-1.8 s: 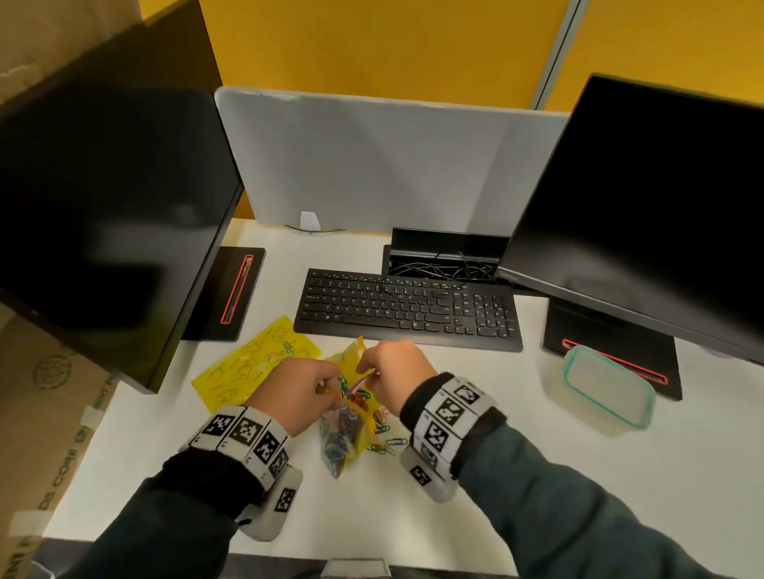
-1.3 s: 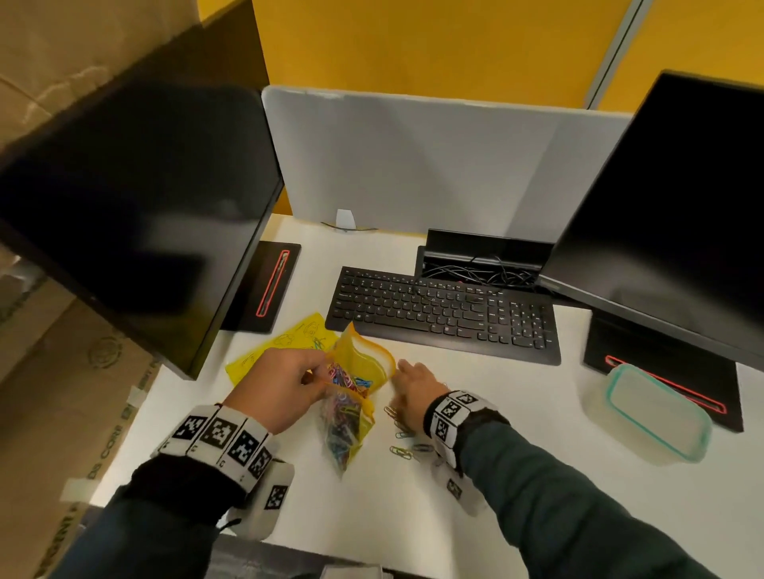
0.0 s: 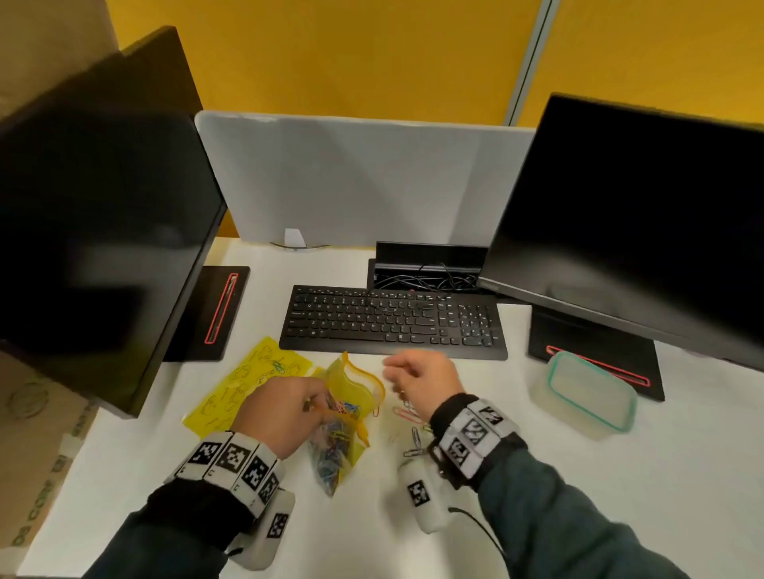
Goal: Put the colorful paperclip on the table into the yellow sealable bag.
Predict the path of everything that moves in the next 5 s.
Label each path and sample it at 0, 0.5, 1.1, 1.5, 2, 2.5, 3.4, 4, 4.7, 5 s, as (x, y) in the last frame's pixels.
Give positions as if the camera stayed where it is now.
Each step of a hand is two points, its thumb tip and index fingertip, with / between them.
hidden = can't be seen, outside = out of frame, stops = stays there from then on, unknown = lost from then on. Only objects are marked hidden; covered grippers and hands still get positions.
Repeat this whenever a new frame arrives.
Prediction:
yellow zip bag filled with paperclips: (343, 420) (334, 424) (330, 422) (333, 420) (330, 423) (329, 423) (320, 422) (292, 423) (252, 443) (267, 452)
small bunch of colorful paperclips: (413, 430) (397, 423) (394, 427) (382, 434) (385, 430) (370, 436) (366, 444) (366, 444) (339, 456) (359, 443)
left hand: (333, 414)/(321, 423) (318, 419)/(307, 423) (316, 419)/(307, 425) (320, 416)/(311, 421) (326, 415)/(316, 417) (320, 419)/(308, 421) (310, 418)/(299, 420) (272, 418)/(260, 423) (226, 447)/(213, 455) (241, 457)/(230, 464)
right hand: (386, 373)/(383, 363) (407, 426)/(400, 403) (393, 457)/(398, 410) (404, 421)/(395, 411) (356, 374)/(356, 369) (376, 441)/(376, 420) (353, 381)/(349, 380) (390, 434)/(381, 430) (365, 449)/(356, 447) (379, 442)/(375, 448)

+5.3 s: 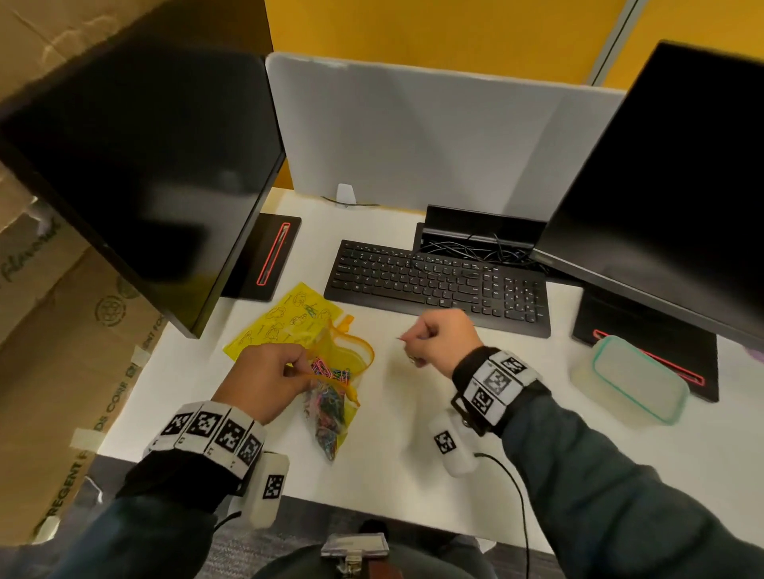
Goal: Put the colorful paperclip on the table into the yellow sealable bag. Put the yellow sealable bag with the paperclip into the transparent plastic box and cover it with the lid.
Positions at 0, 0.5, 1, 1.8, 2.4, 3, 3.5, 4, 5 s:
yellow zip bag filled with paperclips: (334, 387) (371, 369) (413, 355) (414, 345) (401, 310) stops
flat yellow patterned zip bag: (283, 322) (283, 322) (283, 322) (283, 322) (283, 322) (283, 322) (283, 322) (283, 322) (297, 344)
transparent plastic box: (630, 387) (630, 387) (630, 387) (630, 387) (512, 384) (437, 393) (433, 395) (422, 407) (411, 406)
clear lid with green rim: (640, 380) (640, 380) (640, 380) (640, 380) (520, 376) (441, 385) (439, 388) (426, 395) (520, 379)
left hand: (316, 383)/(309, 384) (366, 355)/(351, 360) (421, 330)/(422, 331) (364, 308)/(373, 292) (430, 354)/(432, 345) (414, 374)/(398, 364) (429, 397)/(405, 420) (415, 391)/(394, 384) (290, 369)/(256, 349)
right hand: (411, 346)/(410, 348) (384, 382)/(400, 369) (428, 333)/(422, 341) (493, 329)/(494, 315) (499, 413)/(521, 359) (446, 396)/(467, 407) (458, 368)/(464, 364) (433, 416)/(443, 406) (505, 412)/(496, 388)

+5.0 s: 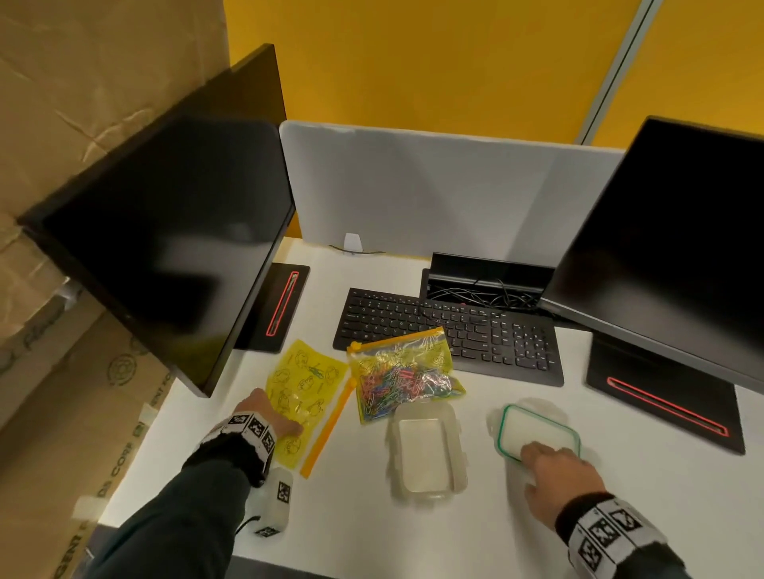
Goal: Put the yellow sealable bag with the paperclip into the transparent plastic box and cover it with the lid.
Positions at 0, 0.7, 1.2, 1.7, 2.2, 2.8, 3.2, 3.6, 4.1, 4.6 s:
flat yellow patterned zip bag: (308, 402) (336, 404) (389, 410) (431, 411) (438, 445) (445, 465) (450, 447) stops
transparent plastic box: (426, 450) (426, 450) (426, 450) (426, 450) (426, 450) (426, 450) (462, 469) (439, 454) stops
clear lid with green rim: (538, 438) (548, 433) (548, 433) (548, 433) (548, 433) (533, 413) (461, 456) (451, 447) (448, 443) (444, 434)
left hand: (299, 426)/(265, 404) (311, 395)/(313, 385) (360, 388)/(367, 382) (409, 405)/(421, 393) (417, 420)/(426, 418) (424, 415)/(432, 417) (410, 434)/(420, 431) (418, 439)/(408, 413) (421, 412)/(424, 387) (421, 400)/(419, 400)
right hand: (524, 472)/(512, 444) (354, 425)/(355, 430) (435, 392)/(427, 386) (451, 406)/(438, 360) (478, 444)/(460, 420) (541, 435)/(554, 422) (469, 482)/(481, 481) (466, 449)/(478, 438) (468, 452)/(475, 448) (465, 448)/(475, 446)

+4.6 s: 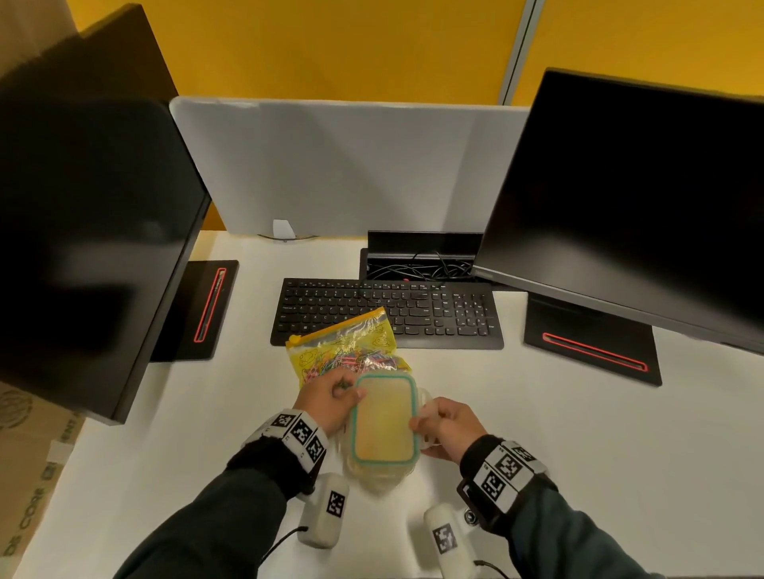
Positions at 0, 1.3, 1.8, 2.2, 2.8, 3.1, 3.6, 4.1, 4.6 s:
yellow zip bag filled with paperclips: (346, 349) (346, 349) (346, 349) (335, 354) (353, 394) (344, 402) (348, 397) (341, 399) (342, 405)
flat yellow patterned zip bag: (383, 423) (383, 423) (383, 423) (403, 429) (480, 388) stops
transparent plastic box: (382, 433) (375, 447) (374, 444) (389, 441) (444, 377) stops
clear lid with green rim: (384, 419) (374, 436) (372, 437) (392, 436) (456, 373) stops
left hand: (363, 386)/(361, 386) (353, 404)/(354, 428) (377, 394)/(376, 384) (366, 382)/(367, 394) (324, 410)/(339, 401) (310, 408)/(309, 382) (319, 386)/(320, 390) (308, 374)/(309, 383) (315, 377)/(315, 385)
right hand: (410, 427)/(419, 423) (403, 429)/(398, 442) (389, 532)/(376, 470) (418, 521)/(400, 465) (364, 417)/(354, 410) (331, 404)/(321, 402) (376, 380)/(351, 385) (371, 356)/(371, 352) (347, 393)/(333, 382)

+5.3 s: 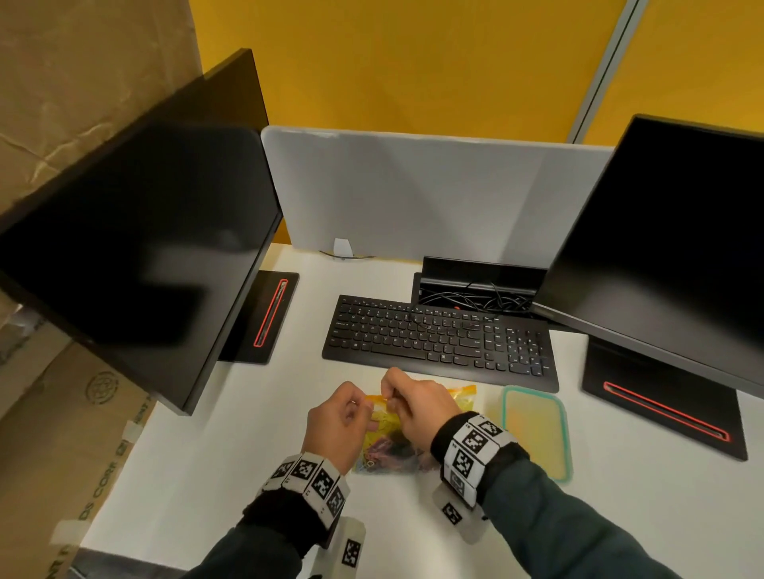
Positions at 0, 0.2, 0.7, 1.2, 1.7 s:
yellow zip bag filled with paperclips: (396, 432) (405, 444) (413, 432) (424, 436) (415, 422)
left hand: (367, 399)/(367, 407) (365, 403)/(366, 410) (366, 395)/(368, 401) (436, 395)/(431, 396) (387, 367)/(385, 366)
right hand: (399, 401)/(386, 396) (413, 395)/(393, 396) (428, 383)/(416, 371) (439, 402)/(435, 405) (456, 381)/(451, 376)

